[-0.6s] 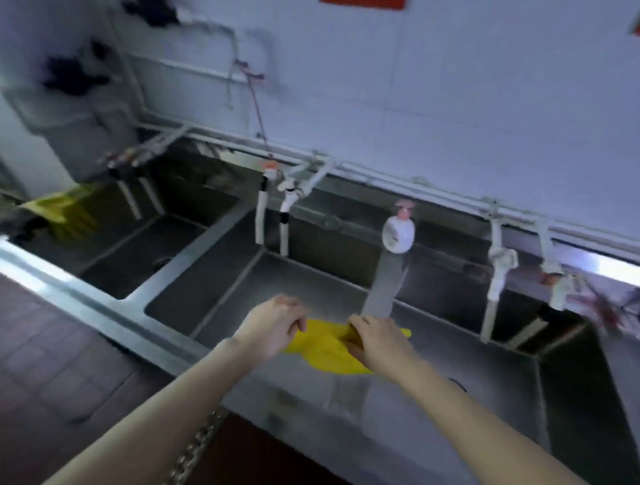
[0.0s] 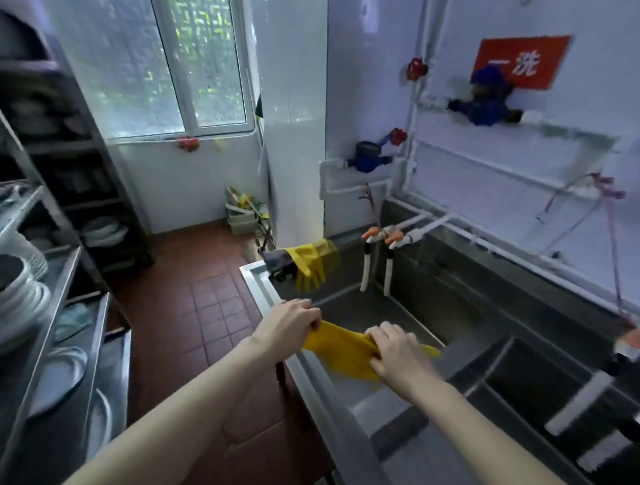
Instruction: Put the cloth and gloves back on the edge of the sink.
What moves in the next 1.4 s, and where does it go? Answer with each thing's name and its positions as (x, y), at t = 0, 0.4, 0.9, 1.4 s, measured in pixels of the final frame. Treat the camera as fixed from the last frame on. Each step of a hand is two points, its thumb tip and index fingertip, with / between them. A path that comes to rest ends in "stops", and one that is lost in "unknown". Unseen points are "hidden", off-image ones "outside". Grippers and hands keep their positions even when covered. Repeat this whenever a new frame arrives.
yellow rubber glove: (345, 351) (306, 270) (293, 244) (301, 254)
left hand: (310, 317)/(317, 323) (285, 248)/(289, 249) (285, 227)/(291, 228) (297, 239)/(305, 240)
right hand: (369, 353)/(364, 335) (324, 271)/(323, 256) (307, 245)/(309, 242) (314, 251)/(321, 248)

